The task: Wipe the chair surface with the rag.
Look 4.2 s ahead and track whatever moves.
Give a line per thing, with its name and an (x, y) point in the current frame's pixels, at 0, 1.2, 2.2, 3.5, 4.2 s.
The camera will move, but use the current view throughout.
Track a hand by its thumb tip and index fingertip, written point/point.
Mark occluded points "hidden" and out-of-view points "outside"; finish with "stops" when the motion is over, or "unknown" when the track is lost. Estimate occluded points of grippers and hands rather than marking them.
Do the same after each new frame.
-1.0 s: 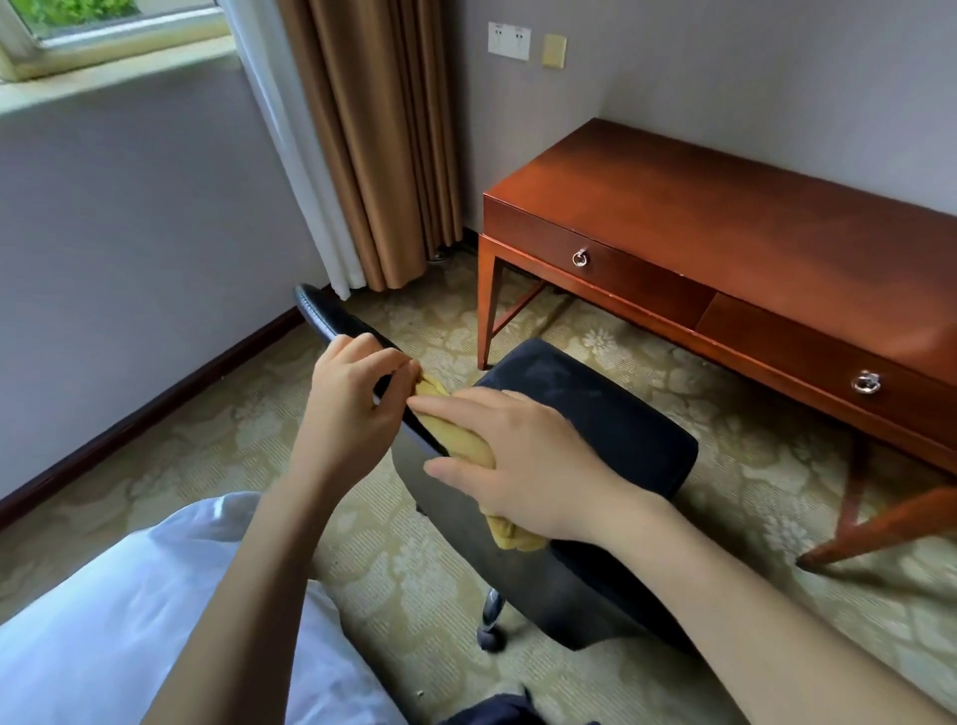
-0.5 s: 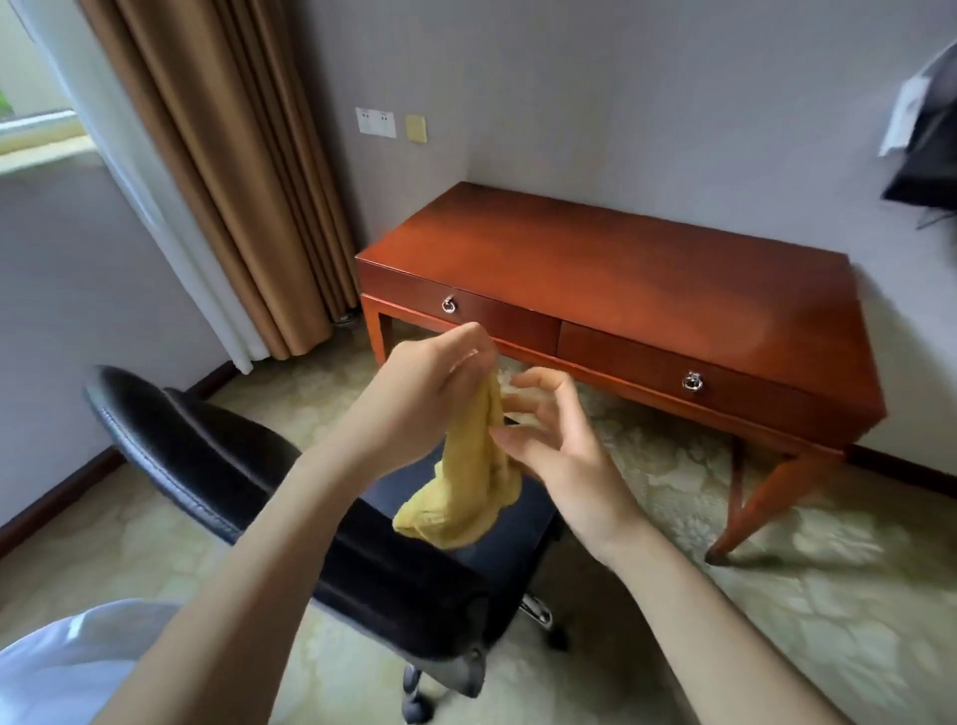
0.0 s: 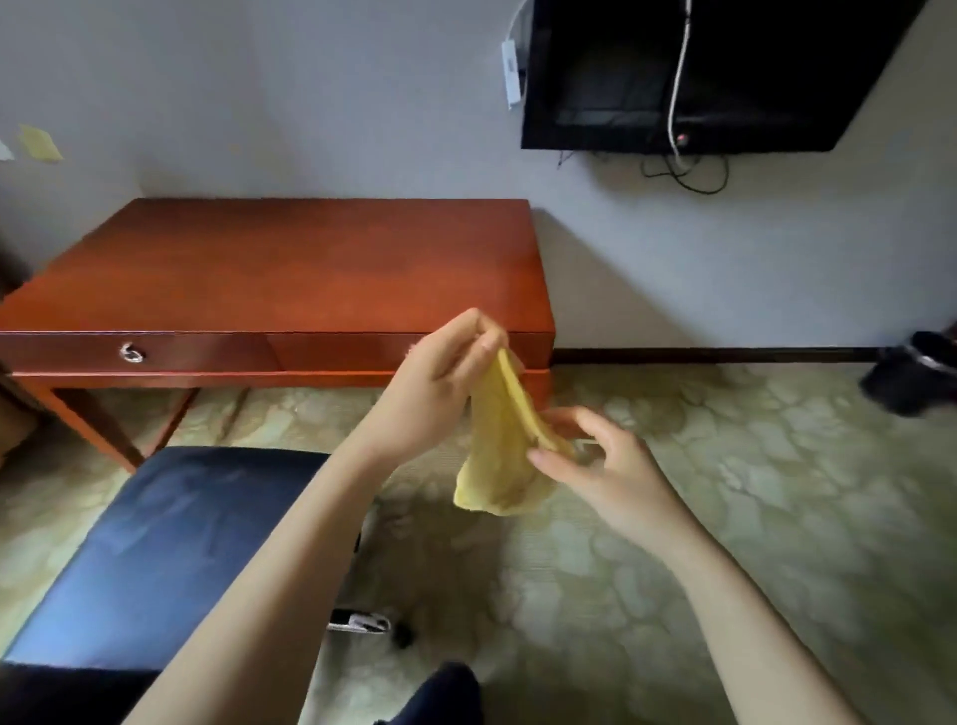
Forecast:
yellow rag: (504, 445) (946, 261) (902, 165) outside outside
left hand: (492, 331)/(498, 361) (928, 258)/(942, 246) (902, 146)/(899, 153) outside outside
right hand: (524, 450)/(526, 416) outside (905, 152)/(910, 144) outside outside

